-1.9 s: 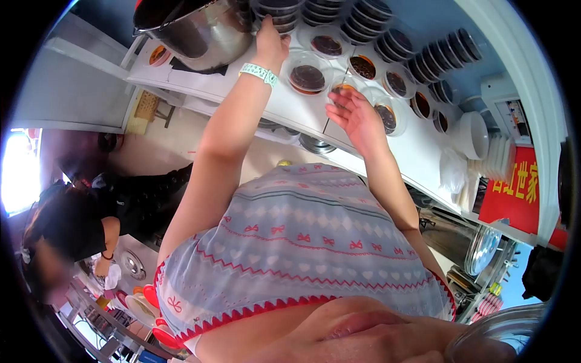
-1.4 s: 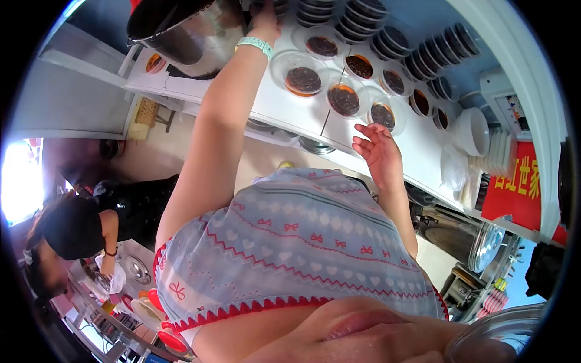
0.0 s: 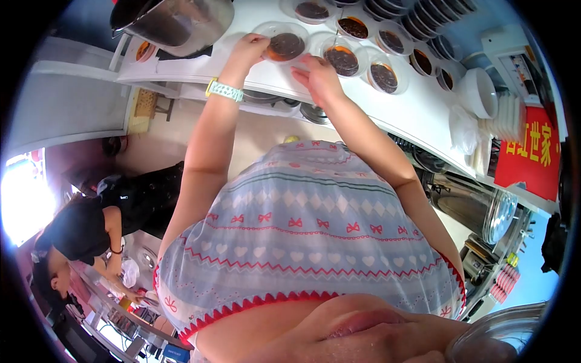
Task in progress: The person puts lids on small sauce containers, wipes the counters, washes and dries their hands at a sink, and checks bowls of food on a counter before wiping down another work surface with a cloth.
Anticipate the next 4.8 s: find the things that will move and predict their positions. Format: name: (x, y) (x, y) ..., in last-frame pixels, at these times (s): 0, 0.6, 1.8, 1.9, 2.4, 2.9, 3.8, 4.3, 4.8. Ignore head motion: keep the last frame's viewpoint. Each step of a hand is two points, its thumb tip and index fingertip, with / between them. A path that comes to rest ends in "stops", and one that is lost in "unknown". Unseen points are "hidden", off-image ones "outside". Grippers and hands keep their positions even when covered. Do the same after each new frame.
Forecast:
clear tub of dark sauce: (284, 46) (288, 88) (300, 78) (287, 66) (277, 45) stops
clear tub of dark sauce: (340, 60) (340, 60) (340, 60) (340, 60) (324, 70) (315, 83) (315, 83) (313, 76) (306, 73)
left hand: (269, 41)/(268, 40) (263, 69)/(278, 66) (280, 74)/(286, 76) (266, 59)/(270, 64) (302, 78)/(292, 74) (293, 76)/(294, 80) (292, 66)/(299, 54) (293, 71)/(295, 63) (296, 76)/(290, 62)
right hand: (308, 55)/(304, 56) (313, 71)/(296, 75) (326, 64)/(313, 60) (326, 69)/(332, 51) (329, 93)/(328, 77) (336, 75)/(331, 70) (334, 57)/(318, 57) (338, 52)/(317, 54) (337, 52)/(312, 52)

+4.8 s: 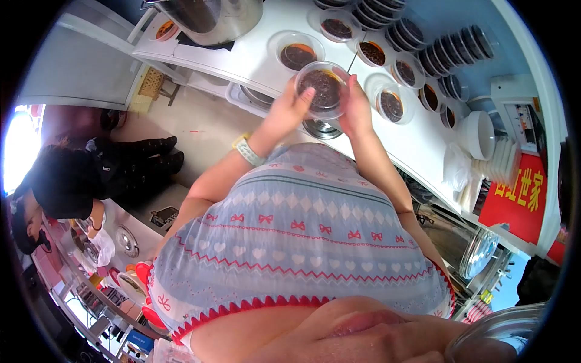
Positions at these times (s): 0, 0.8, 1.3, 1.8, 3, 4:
clear tub of dark sauce: (298, 54) (298, 54) (300, 52) (275, 50) stops
clear tub of dark sauce: (321, 89) (296, 42) (299, 38) (275, 33) (272, 39) (272, 39)
clear tub of dark sauce: (337, 28) (337, 28) (332, 27) (326, 46) (316, 87) (311, 87)
left hand: (312, 90)/(308, 75) (284, 52)/(270, 49) (282, 40)/(278, 45) (251, 39)/(246, 44) (299, 80)/(305, 77) (297, 82)/(295, 69)
right hand: (355, 75)/(331, 70) (345, 36)/(338, 43) (339, 34)/(334, 37) (345, 59)/(342, 61) (343, 77)/(328, 71) (342, 64)/(318, 65)

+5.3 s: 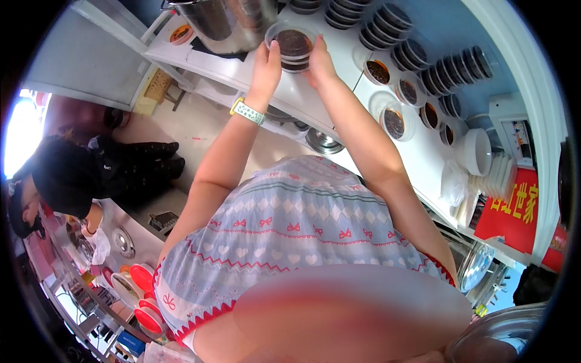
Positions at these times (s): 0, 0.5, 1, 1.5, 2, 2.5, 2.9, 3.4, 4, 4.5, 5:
clear tub of dark sauce: (294, 66) (294, 66) (294, 65) (307, 33) hidden hidden hidden hidden hidden hidden hidden
clear tub of dark sauce: (293, 58) (294, 58) (294, 55) (307, 20) hidden hidden hidden hidden hidden hidden hidden
clear tub of dark sauce: (292, 42) (293, 40) (293, 41) (315, 6) outside hidden hidden hidden hidden hidden hidden
clear tub of dark sauce: (393, 123) (393, 123) (393, 123) (393, 123) (393, 123) (393, 123) (393, 123) (393, 123) (370, 133) (351, 119) (354, 113)
left hand: (274, 42)/(275, 39) (271, 38)/(271, 41) (268, 37)/(273, 28) (271, 16)/(279, 8) (265, 74)/(281, 70) (252, 100)/(266, 96) (259, 103)/(272, 100) (364, 107)/(364, 102) (363, 114)/(369, 111) (343, 98)/(347, 94) (345, 106)/(345, 94)
right hand: (318, 36)/(303, 39) (317, 52)/(311, 51) (311, 63)/(304, 64) (328, 34)/(320, 35) outside outside outside (413, 132)/(420, 129) (397, 127)/(382, 126) (377, 102)/(357, 99) (383, 102)/(362, 93)

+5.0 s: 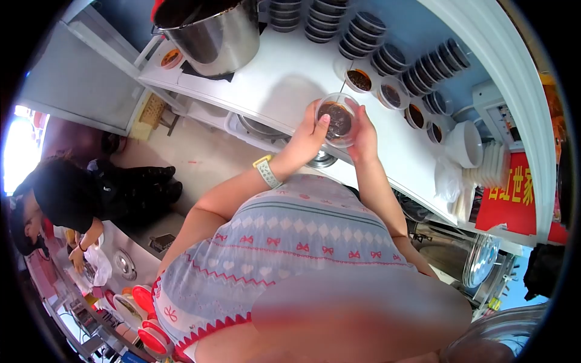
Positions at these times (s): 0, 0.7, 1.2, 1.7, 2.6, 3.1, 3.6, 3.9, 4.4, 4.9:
clear tub of dark sauce: (336, 120) (297, 30) (310, 7) outside hidden hidden hidden hidden hidden hidden
plastic bag of lids: (448, 181) (448, 181) (448, 181) (448, 181) (440, 187) (438, 184) (439, 187) (428, 200) (415, 205) (415, 207)
left hand: (326, 114)/(327, 103) (281, 30)/(282, 24) unknown
right hand: (363, 106)/(344, 101) (349, 93)/(332, 90) unknown

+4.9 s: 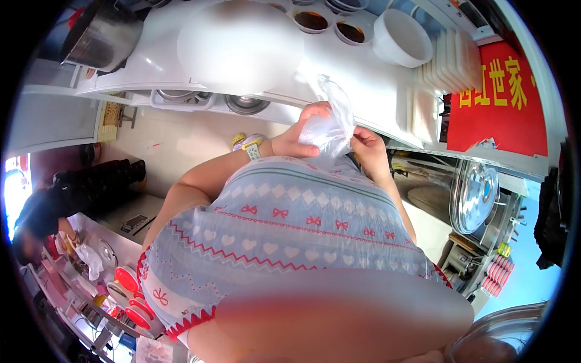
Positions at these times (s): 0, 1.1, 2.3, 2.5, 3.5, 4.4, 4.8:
clear tub of dark sauce: hidden hidden (222, 9) (215, 14) (193, 37) (177, 31) (156, 51)
plastic bag of lids: (328, 127) (375, 102) (342, 70) stops
clear plastic lid: hidden hidden (161, 60) (151, 62) (192, 32) (183, 28) (163, 49)
clear plastic lid: hidden hidden (157, 60) (148, 61) (177, 48) stops
left hand: (315, 155)/(328, 113) (354, 96)/(355, 73) (154, 73)/(159, 50) (157, 76)/(151, 49) (194, 54)/(204, 25) (165, 31)/(170, 20) (139, 44)/(160, 41)
right hand: (347, 136)/(345, 133) (403, 119)/(402, 115) (227, 13)/(226, 21) (224, 17)/(221, 25) (251, 53)/(251, 59) (199, 23)/(204, 20) (178, 26)/(174, 34)

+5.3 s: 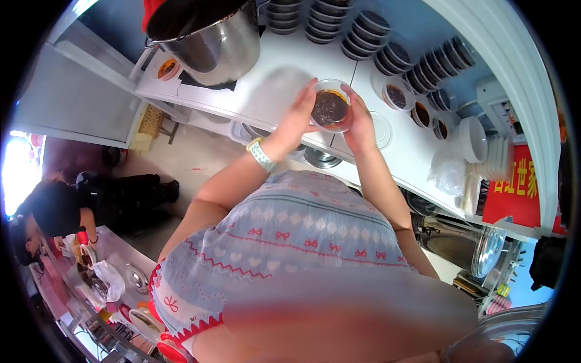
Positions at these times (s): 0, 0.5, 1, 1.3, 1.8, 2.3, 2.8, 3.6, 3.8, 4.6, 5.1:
clear tub of dark sauce: (330, 106) (327, 102) (295, 89) (279, 98) (282, 99) (279, 101) (266, 103) (309, 86) (306, 84) (318, 69) (320, 67)
tall stack of lidded sauce tubs: (326, 21) (326, 21) (326, 21) (326, 21) (341, 9) (334, 27) (331, 31) (350, 47) (347, 49) (326, 39) (321, 39)
clear plastic lid: (330, 104) (327, 100) (296, 87) (280, 97) (282, 97) (279, 98) (267, 100) (309, 84) (306, 82) hidden hidden
left hand: (313, 91)/(326, 90) (312, 92)/(314, 81) (269, 81)/(279, 76) (253, 94)/(262, 86) (256, 95)/(266, 86) (266, 107)/(260, 95) (262, 111)/(250, 99) (298, 91)/(285, 79) (296, 88)/(288, 79) (308, 57)/(305, 53) (313, 58)/(310, 61)
right hand: (356, 95)/(339, 89) (355, 90)/(341, 84) outside outside outside (332, 40)/(327, 39) (330, 49)/(327, 47) (355, 62)/(352, 65) (353, 63)/(350, 66) (337, 60)/(333, 60) (408, 108)/(398, 106)

